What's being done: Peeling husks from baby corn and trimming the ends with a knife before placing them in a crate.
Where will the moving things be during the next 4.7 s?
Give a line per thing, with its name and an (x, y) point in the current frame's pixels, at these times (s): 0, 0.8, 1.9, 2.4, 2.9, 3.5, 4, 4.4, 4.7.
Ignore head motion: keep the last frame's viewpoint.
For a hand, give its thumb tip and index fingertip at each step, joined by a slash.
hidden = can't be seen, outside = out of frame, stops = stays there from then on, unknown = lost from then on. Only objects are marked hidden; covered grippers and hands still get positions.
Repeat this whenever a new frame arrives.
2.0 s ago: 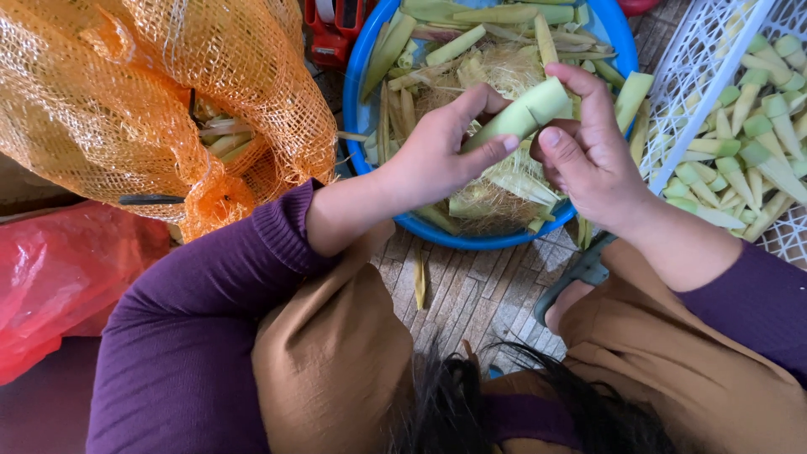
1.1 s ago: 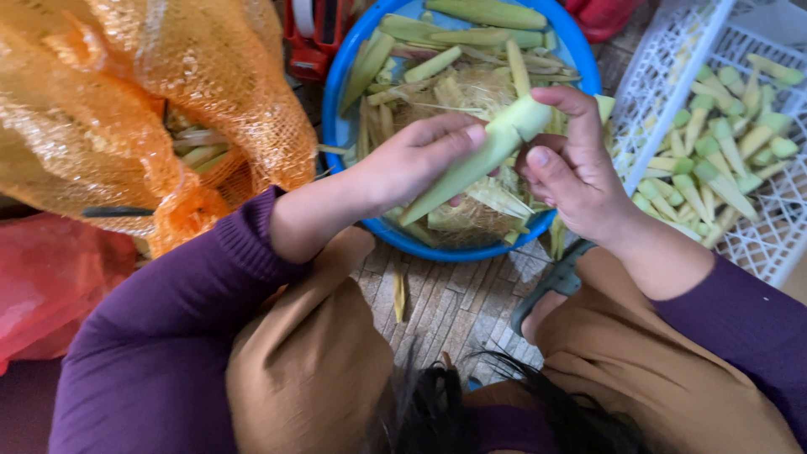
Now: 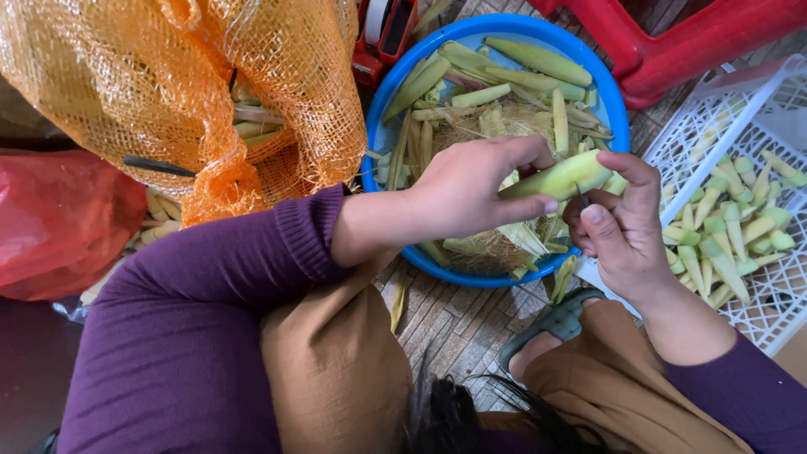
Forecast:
utility knife with green end: (584, 204) (568, 203) (589, 236) (584, 245) (600, 236) (569, 194) (604, 178) (568, 221) (596, 179)
baby corn ear: (552, 182) (531, 192) (548, 165) (542, 163) (524, 131) (524, 180) (538, 172) (512, 186) (526, 226)
left hand: (551, 208)/(542, 177) (539, 206)/(534, 181) (548, 168)/(554, 126) (544, 163)/(553, 127) (499, 116)/(508, 77) (507, 154)/(506, 150) (512, 158)/(530, 137) (498, 163)/(519, 145) (500, 207)/(530, 193)
right hand: (591, 212)/(601, 166) (578, 209)/(578, 161) (577, 184)/(557, 152) (561, 186)/(546, 154) (586, 182)/(569, 156) (545, 191)/(546, 184) (571, 177)/(564, 139) (536, 229)/(528, 231) (564, 190)/(550, 182)

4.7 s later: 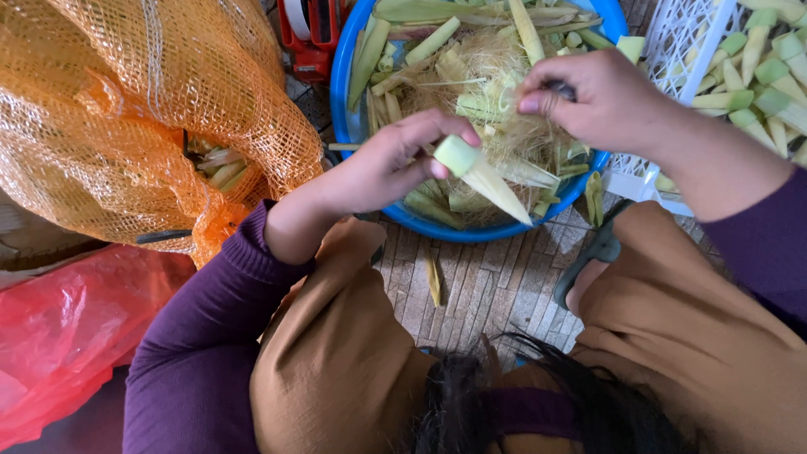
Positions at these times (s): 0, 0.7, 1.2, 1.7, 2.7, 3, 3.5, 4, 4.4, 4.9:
utility knife with green end: (562, 91) (578, 140) (559, 114) (608, 119) (629, 36) (599, 44) (545, 58) hidden hidden hidden
baby corn ear: (483, 179) (487, 151) (456, 113) (474, 168) hidden hidden hidden hidden hidden hidden
baby corn ear: hidden hidden hidden hidden hidden hidden hidden outside (514, 80) (468, 180)
pile of corn husks and silk: (489, 132) (489, 132) (489, 132) (489, 132) (489, 132) (467, 140) (472, 146) (459, 129) (447, 150) (447, 150)
left hand: (450, 169)/(473, 143) (442, 152)/(461, 118) (415, 111)/(417, 102) (458, 143)/(463, 171) (441, 159)/(415, 161) (426, 199)/(407, 177) (426, 193)/(418, 137) (412, 162)/(416, 116) (529, 126)/(485, 31) (492, 134)/(518, 144)
right hand: (530, 117)/(514, 114) (532, 117)/(495, 73) (526, 134)/(509, 82) (510, 191)/(507, 181) (595, 68)/(592, 39) (459, 96)/(477, 52) (455, 68)/(445, 40) (527, 3)/outside (556, 88)/(529, 44) (554, 129)/(520, 76)

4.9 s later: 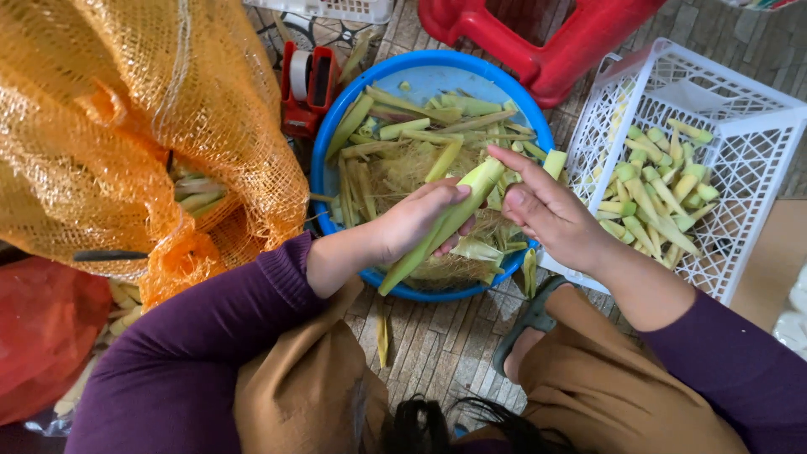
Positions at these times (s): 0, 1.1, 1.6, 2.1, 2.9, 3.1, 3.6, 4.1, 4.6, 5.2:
utility knife with green end: hidden (514, 194) (519, 226) (532, 228) (509, 216) (561, 193) (508, 215) (503, 218) (511, 218) (513, 216)
baby corn ear: (444, 224) (457, 211) (439, 229) (445, 281) (432, 202) (410, 203) (439, 209) (446, 212) (471, 183) (470, 181)
large corn husk: hidden hidden hidden hidden (471, 199) (526, 157) (497, 134) stops
left hand: (466, 190)/(483, 202) (480, 199)/(482, 199) (466, 194)/(480, 211) (477, 281)/(483, 261) (482, 192)/(466, 182) (437, 193)/(428, 188) (457, 187)/(469, 196) (458, 189)/(472, 189) (479, 194)/(468, 174) (478, 190)/(476, 164)
right hand: (514, 192)/(490, 151) (504, 184)/(489, 158) (501, 183)/(487, 176) (510, 164)/(501, 167) (480, 189)/(486, 192) (533, 154)/(544, 151) (495, 190)/(477, 149) (496, 191)/(479, 152) (493, 188)/(496, 154) (500, 192)/(501, 145)

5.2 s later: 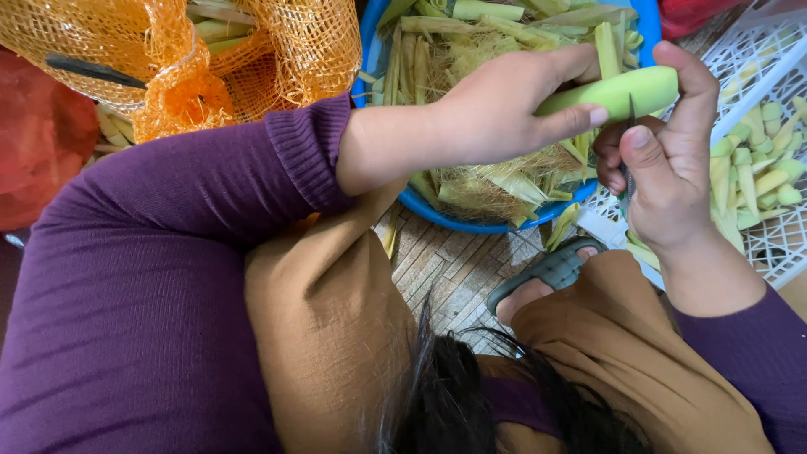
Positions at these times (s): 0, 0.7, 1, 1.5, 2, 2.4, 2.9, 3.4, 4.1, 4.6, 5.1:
utility knife with green end: (629, 164) (642, 162) (639, 172) (653, 157) (649, 155) (642, 143) (630, 188) (620, 184) (596, 209) (624, 129) (622, 120)
baby corn ear: (593, 101) (606, 104) (603, 105) (611, 106) (592, 119) (597, 109) (561, 103) (579, 89) outside (572, 59) (564, 82)
left hand: (603, 116)/(610, 79) (600, 127)/(582, 105) (596, 134)/(582, 95) (615, 99)/(618, 83) (609, 127)/(598, 104) (598, 129)/(586, 92) (578, 112)/(586, 31) (591, 122)/(590, 35) outside (557, 21)/outside (542, 50)/(532, 58)
right hand: (631, 127)/(660, 59) (644, 134)/(675, 81) (644, 139)/(677, 66) (661, 136)/(689, 55) (655, 140)/(686, 52) (647, 141)/(680, 48) (638, 128)/(621, 62) (632, 113)/(604, 58) (579, 146)/(566, 104) (562, 119)/(586, 80) (603, 107)/(597, 86)

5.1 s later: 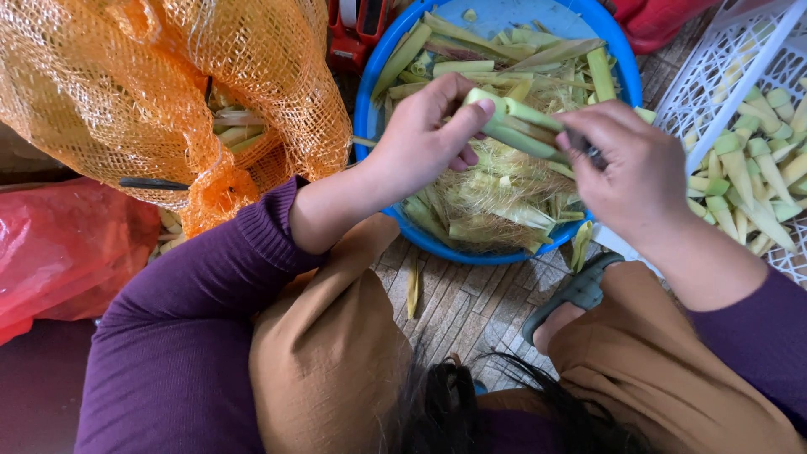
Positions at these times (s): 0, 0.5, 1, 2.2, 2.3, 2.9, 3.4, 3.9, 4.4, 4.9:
utility knife with green end: (585, 146) (583, 150) (644, 126) (563, 211) (563, 213) (575, 182) (562, 200) (752, 101) (543, 42) (516, 112)
baby corn ear: (520, 126) (535, 156) (513, 99) (554, 205) (559, 208) (534, 202) (535, 198) hidden hidden hidden
baby corn ear: (511, 99) (511, 99) (511, 99) (511, 99) (511, 99) (511, 99) (511, 99) (511, 99) (511, 99) (417, 91)
pile of corn husks and silk: (498, 183) (498, 183) (498, 183) (498, 183) (498, 183) (498, 183) (498, 183) (502, 175) (496, 167) (483, 179)
left hand: (487, 108)/(485, 114) (501, 139)/(529, 124) (446, 75)/(469, 48) (496, 157)/(529, 160) (501, 165)/(533, 172) (489, 163)/(517, 165) (513, 175)/(521, 142) (488, 169)/(507, 118) (423, 190)/(483, 176) (441, 196)/(484, 161)
right hand: (566, 138)/(554, 122) (554, 154)/(551, 169) (612, 97)/(582, 85) (533, 161)/(505, 190) (533, 170)/(503, 189) (536, 185)/(541, 204) (536, 219)/(522, 197) (708, 112)/(706, 88) (543, 67)/(541, 33) (458, 110)/(454, 91)

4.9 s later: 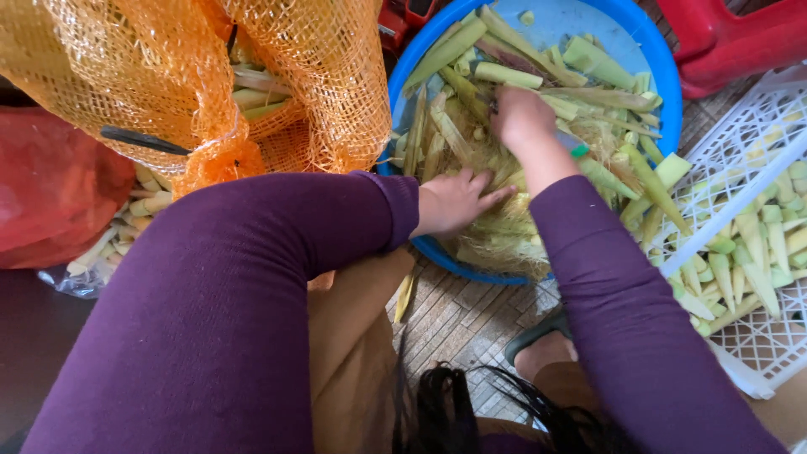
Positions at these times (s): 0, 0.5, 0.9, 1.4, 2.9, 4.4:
utility knife with green end: (561, 139) (648, 92) (670, 120) hidden (609, 264) (665, 240)
baby corn ear: (469, 96) (540, 98) (571, 151) (623, 178) (603, 237) (686, 223)
pile of corn husks and silk: (511, 202) (534, 200) stops
left hand: (461, 210)/(516, 183) (496, 72)/(474, 52) (572, 153)/(565, 160) (576, 213)/(592, 169) (571, 195)/(566, 170) (648, 212)/(617, 219)
right hand: (500, 123)/(499, 100) (584, 113)/(582, 76) (613, 119)/(613, 115) (692, 160)/(673, 148) (570, 243)/(582, 215) (678, 232)/(668, 166)

